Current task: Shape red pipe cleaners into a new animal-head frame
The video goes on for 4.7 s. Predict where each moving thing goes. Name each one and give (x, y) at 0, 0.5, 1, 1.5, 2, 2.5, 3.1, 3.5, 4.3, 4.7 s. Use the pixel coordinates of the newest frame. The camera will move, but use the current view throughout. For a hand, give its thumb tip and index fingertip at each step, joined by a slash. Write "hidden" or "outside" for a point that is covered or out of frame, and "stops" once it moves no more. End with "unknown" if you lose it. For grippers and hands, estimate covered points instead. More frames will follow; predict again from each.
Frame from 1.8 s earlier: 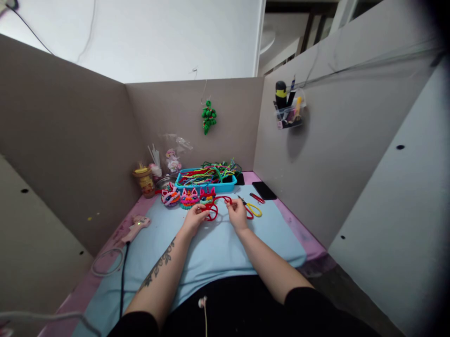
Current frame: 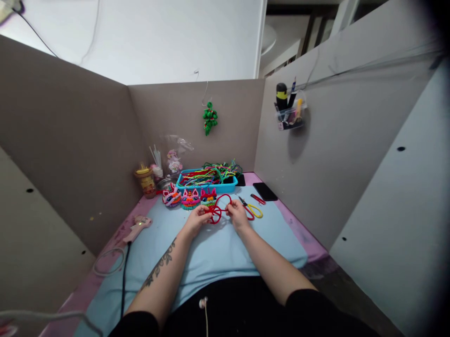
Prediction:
red pipe cleaner frame: (217, 212) (217, 214) (214, 210) (212, 209) (209, 209) (200, 206) (206, 209) (207, 213) (214, 212) (216, 214)
left hand: (213, 214)/(208, 211) (214, 217)/(211, 213) (212, 214)/(208, 210) (210, 212)/(206, 209) (209, 212)/(206, 209) (196, 204)/(191, 204) (204, 207)/(198, 205) (209, 210)/(204, 207) stops
right hand: (227, 205)/(230, 206) (225, 206)/(228, 207) (219, 211)/(219, 213) (217, 214)/(217, 210) (211, 221)/(212, 222) (224, 223)/(221, 224) (231, 202)/(224, 215) (216, 213)/(217, 212) (211, 220)/(209, 214) (216, 214)/(212, 211)

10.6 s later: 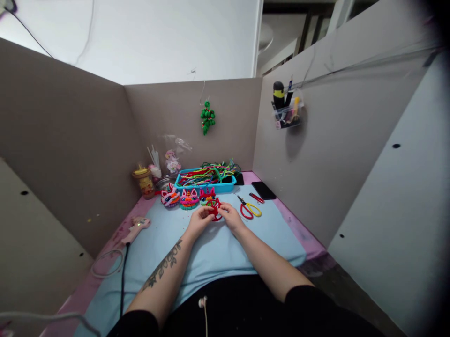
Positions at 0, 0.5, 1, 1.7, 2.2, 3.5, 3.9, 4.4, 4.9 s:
left hand: (216, 215)/(214, 210) (218, 217)/(214, 212) (216, 215)/(212, 211) (207, 212)/(204, 207) (212, 213)/(208, 209) (213, 217)/(211, 212) (212, 215)/(209, 210) (212, 214)/(208, 209) (214, 217)/(211, 212)
right hand: (218, 209)/(219, 211) (217, 209)/(218, 213) (221, 206)/(220, 208) (220, 209)/(221, 213) (232, 200)/(233, 201) (222, 206)/(222, 210) (218, 210)/(216, 210) (223, 206)/(221, 207) (224, 204)/(223, 206)

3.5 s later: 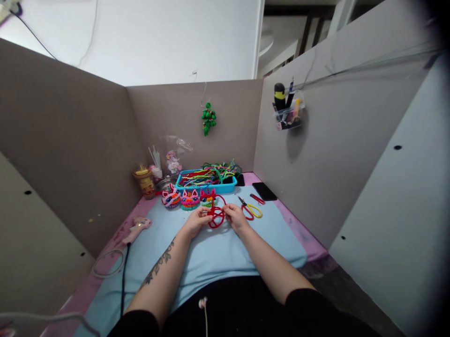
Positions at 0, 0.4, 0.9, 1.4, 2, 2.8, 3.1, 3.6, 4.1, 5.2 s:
red pipe cleaner frame: (216, 213) (214, 212) (215, 212) (217, 215) (215, 214) (212, 209) (211, 210) (207, 210) (206, 207) (218, 216)
left hand: (213, 217)/(211, 212) (212, 215)/(209, 211) (212, 215)/(209, 210) (214, 217)/(211, 212) (214, 216)/(210, 211) (212, 213)/(208, 209) (213, 214)/(209, 209) (207, 210)/(202, 207) (204, 207)/(199, 206) (215, 215)/(213, 212)
right hand: (223, 207)/(223, 211) (219, 210)/(216, 210) (223, 207)/(222, 207) (225, 205)/(223, 207) (221, 208)/(218, 208) (213, 218)/(215, 214) (213, 218)/(213, 215) (222, 217)/(220, 217) (243, 198)/(230, 205) (220, 212)/(216, 212)

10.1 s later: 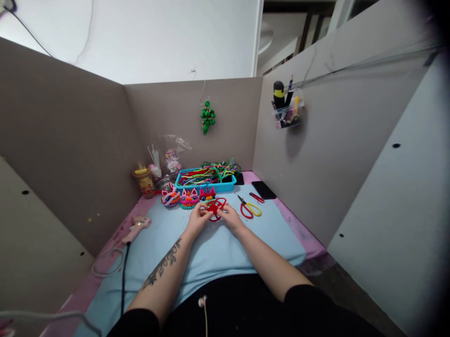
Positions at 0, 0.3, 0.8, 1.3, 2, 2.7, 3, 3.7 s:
left hand: (214, 212)/(207, 209) (212, 210)/(207, 206) (213, 210)/(209, 201) (214, 210)/(209, 201) (216, 212)/(211, 203) (217, 213)/(209, 200) stops

